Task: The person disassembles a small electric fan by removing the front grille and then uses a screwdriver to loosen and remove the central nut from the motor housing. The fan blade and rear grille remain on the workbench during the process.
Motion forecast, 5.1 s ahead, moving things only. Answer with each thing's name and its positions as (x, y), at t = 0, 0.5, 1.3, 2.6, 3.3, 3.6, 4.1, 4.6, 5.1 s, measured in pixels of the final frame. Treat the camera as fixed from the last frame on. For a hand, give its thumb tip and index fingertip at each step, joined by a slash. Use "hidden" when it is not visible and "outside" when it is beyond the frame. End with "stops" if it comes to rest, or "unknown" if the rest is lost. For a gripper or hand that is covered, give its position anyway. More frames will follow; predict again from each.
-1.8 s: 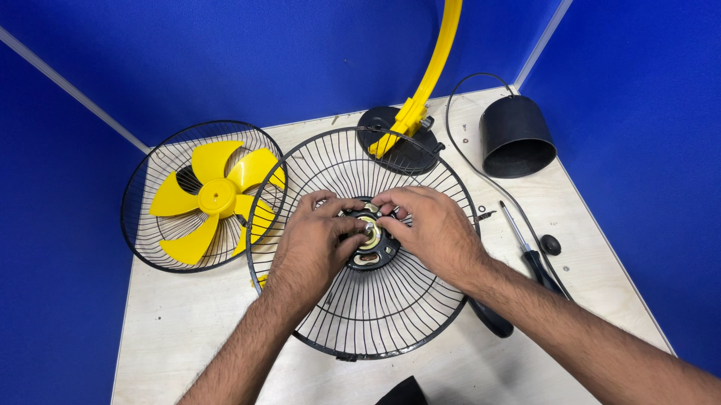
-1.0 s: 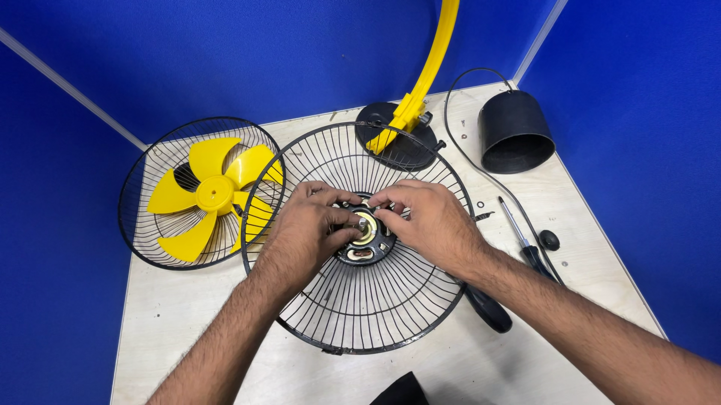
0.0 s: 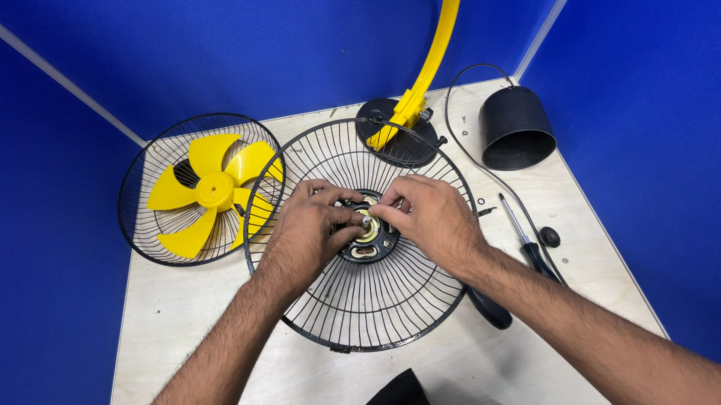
left hand: (361, 236)/(362, 219) (360, 238)/(363, 221) (362, 238)/(363, 221) (358, 234)/(360, 221) (360, 236)/(361, 220) (356, 235)/(362, 219) (356, 234)/(352, 220) stops
right hand: (379, 217)/(394, 212) (379, 220)/(396, 215) (378, 216)/(382, 212) (379, 215)/(382, 213) (375, 217)/(386, 216) (388, 197)/(393, 187) (488, 185)/(485, 186) (495, 233)/(484, 227) (496, 256)/(489, 252)

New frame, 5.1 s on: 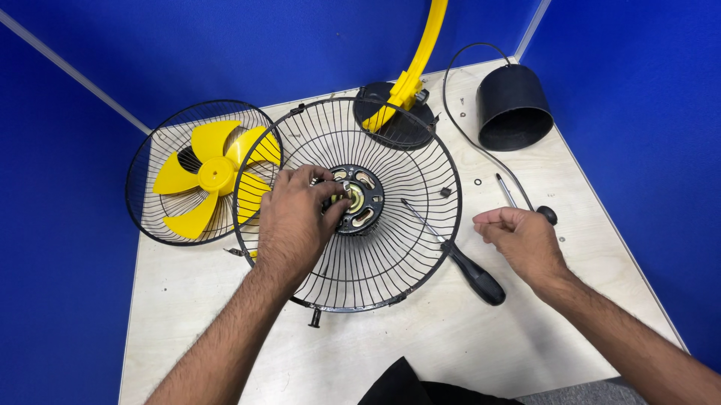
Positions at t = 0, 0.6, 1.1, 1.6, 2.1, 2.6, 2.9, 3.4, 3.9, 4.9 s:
right hand: (483, 229)/(478, 227) (449, 288)/(447, 284) (363, 322)/(367, 272) (321, 323)/(308, 283) (363, 299)/(351, 283) (361, 302)/(356, 284) (385, 299)/(373, 282) (471, 216)/(446, 228) (464, 212)/(445, 229) (456, 229)/(439, 242)

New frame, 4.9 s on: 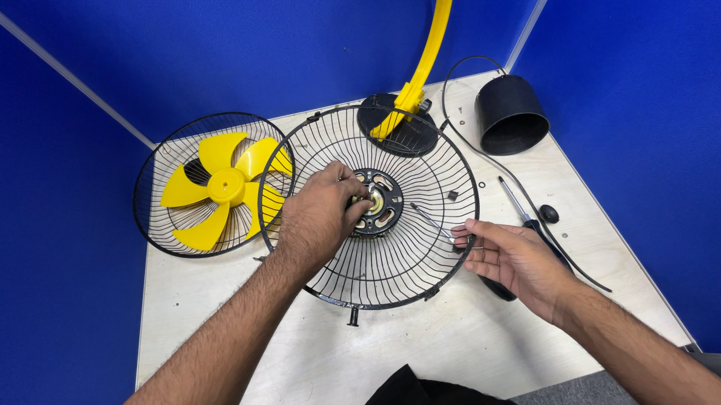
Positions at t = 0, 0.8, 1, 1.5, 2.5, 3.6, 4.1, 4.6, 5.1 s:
right hand: (473, 222)/(455, 236) (410, 205)/(405, 200) (385, 213)/(381, 207) (375, 218)/(373, 215) (370, 230)/(379, 223) (371, 231)/(380, 225) (447, 137)/(444, 137) (458, 193)/(459, 196) (439, 154)/(449, 161)

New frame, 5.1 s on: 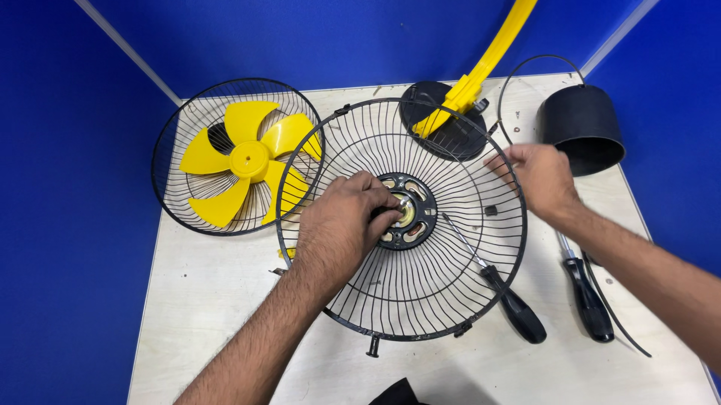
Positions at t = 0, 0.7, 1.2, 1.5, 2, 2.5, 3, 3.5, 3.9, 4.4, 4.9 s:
small metal screw: (377, 88) (377, 88) (382, 92) (390, 70) (457, 194) (437, 237) (431, 237) (426, 228) (416, 219) (406, 228) (409, 225)
right hand: (488, 165)/(496, 174) (388, 81)/(384, 68) (390, 94)/(397, 87) (398, 74)/(401, 71) (459, 206)/(454, 192) (442, 248)/(432, 230) (441, 247)/(428, 234) (435, 232)/(426, 225) (423, 225)/(422, 217) (412, 235)/(410, 228) (412, 233)/(420, 230)

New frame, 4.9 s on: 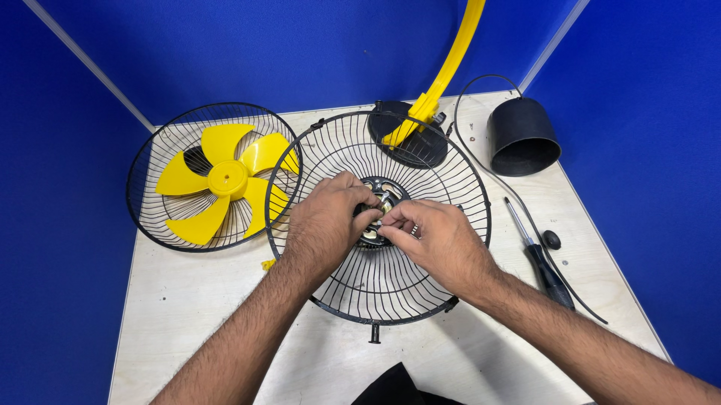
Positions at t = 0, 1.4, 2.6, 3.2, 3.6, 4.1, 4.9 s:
black-handled screwdriver: (467, 270) (467, 270) (467, 270) (467, 270) (470, 270) (531, 232) (472, 169)
right hand: (385, 234)/(392, 232) (387, 239)/(384, 230) (384, 239)/(389, 232) (505, 193)/(502, 194) (474, 284)/(483, 288) (527, 233)/(518, 242) (490, 159)/(504, 112)

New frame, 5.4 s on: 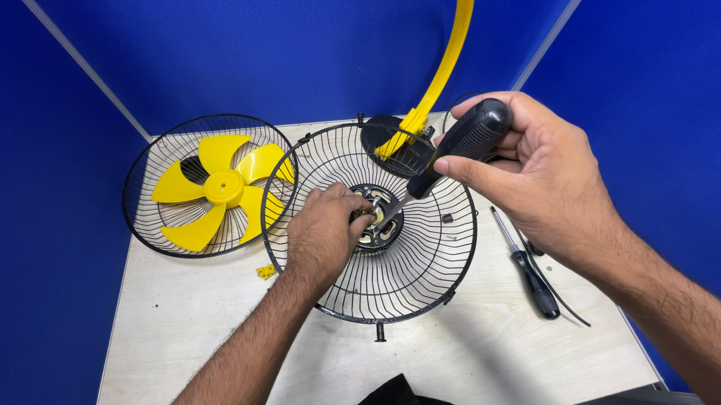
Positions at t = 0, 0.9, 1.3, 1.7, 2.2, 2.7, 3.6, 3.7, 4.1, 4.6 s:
black-handled screwdriver: (439, 169) (433, 165) (433, 164) (433, 162) (416, 163) (414, 164) (397, 165) (396, 159) stops
right hand: (449, 165)/(457, 124) (442, 157)/(451, 115) (441, 157)/(449, 116) (440, 155)/(450, 115) (425, 170)/(412, 126) (422, 170)/(407, 127) (397, 191)/(397, 154) (388, 183)/(383, 153) (396, 189)/(399, 164) (382, 174)/(403, 149)

